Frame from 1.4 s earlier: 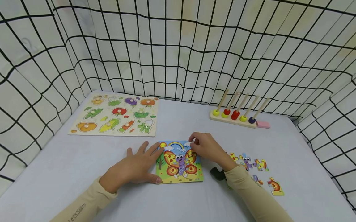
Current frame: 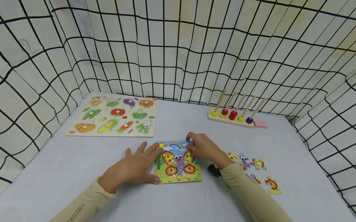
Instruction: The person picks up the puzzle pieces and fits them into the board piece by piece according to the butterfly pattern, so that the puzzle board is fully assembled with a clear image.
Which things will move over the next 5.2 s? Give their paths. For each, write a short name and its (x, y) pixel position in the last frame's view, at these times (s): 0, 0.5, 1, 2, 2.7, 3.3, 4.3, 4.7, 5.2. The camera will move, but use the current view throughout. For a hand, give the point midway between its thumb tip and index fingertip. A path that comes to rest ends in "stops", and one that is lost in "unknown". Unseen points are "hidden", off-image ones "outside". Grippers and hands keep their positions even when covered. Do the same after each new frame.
tree and wing puzzle piece: (231, 157) (231, 157) (231, 157) (229, 156) (228, 155) (225, 154) (169, 159) (166, 159) (166, 158)
right hand: (179, 144) (199, 142) (216, 151) (215, 156) (214, 156) (215, 150) (171, 155) (163, 155) (163, 154)

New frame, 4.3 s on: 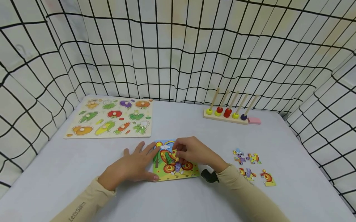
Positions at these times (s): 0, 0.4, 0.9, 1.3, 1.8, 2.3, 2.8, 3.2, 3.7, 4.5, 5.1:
right hand: (168, 153) (160, 154) (160, 153) (159, 151) (158, 150) (174, 145) (201, 142) (221, 143) (228, 151) (228, 156) (228, 155)

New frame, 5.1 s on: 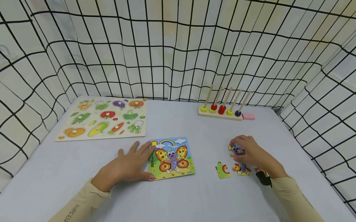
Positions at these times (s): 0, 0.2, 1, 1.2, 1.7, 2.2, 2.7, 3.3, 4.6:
butterfly face puzzle piece: (236, 150) (236, 150) (232, 148) (223, 146) (190, 152) (173, 154) stops
right hand: (223, 151) (223, 151) (223, 143) (215, 141) (182, 144) (167, 149) (164, 151) (164, 151) (232, 143)

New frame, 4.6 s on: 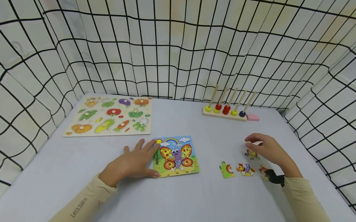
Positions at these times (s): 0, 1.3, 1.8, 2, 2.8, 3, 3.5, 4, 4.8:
yellow spotted wing puzzle piece: (252, 154) (253, 153) (254, 152) (253, 151) (222, 146) (205, 147) (186, 150) stops
right hand: (236, 143) (239, 156) (239, 155) (240, 152) (210, 145) (198, 146) (180, 147) (177, 149) (179, 150)

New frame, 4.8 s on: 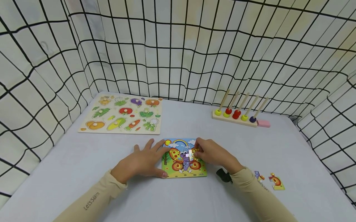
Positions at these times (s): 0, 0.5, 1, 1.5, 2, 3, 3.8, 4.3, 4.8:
green grass corner puzzle piece: (234, 176) (234, 176) (234, 176) (234, 176) (234, 176) (236, 175) (214, 169) (186, 161) (174, 164)
right hand: (187, 152) (188, 155) (190, 156) (213, 155) (223, 169) (224, 175) (204, 162) (177, 155) (169, 159)

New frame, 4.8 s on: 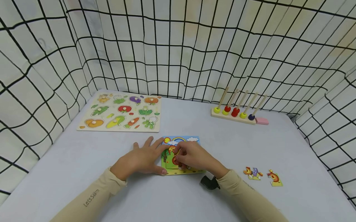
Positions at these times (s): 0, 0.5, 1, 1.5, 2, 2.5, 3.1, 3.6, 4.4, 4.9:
right hand: (169, 157) (168, 160) (166, 159) (164, 167) (164, 167) (184, 159) (216, 157) (233, 163) (239, 173) (239, 174)

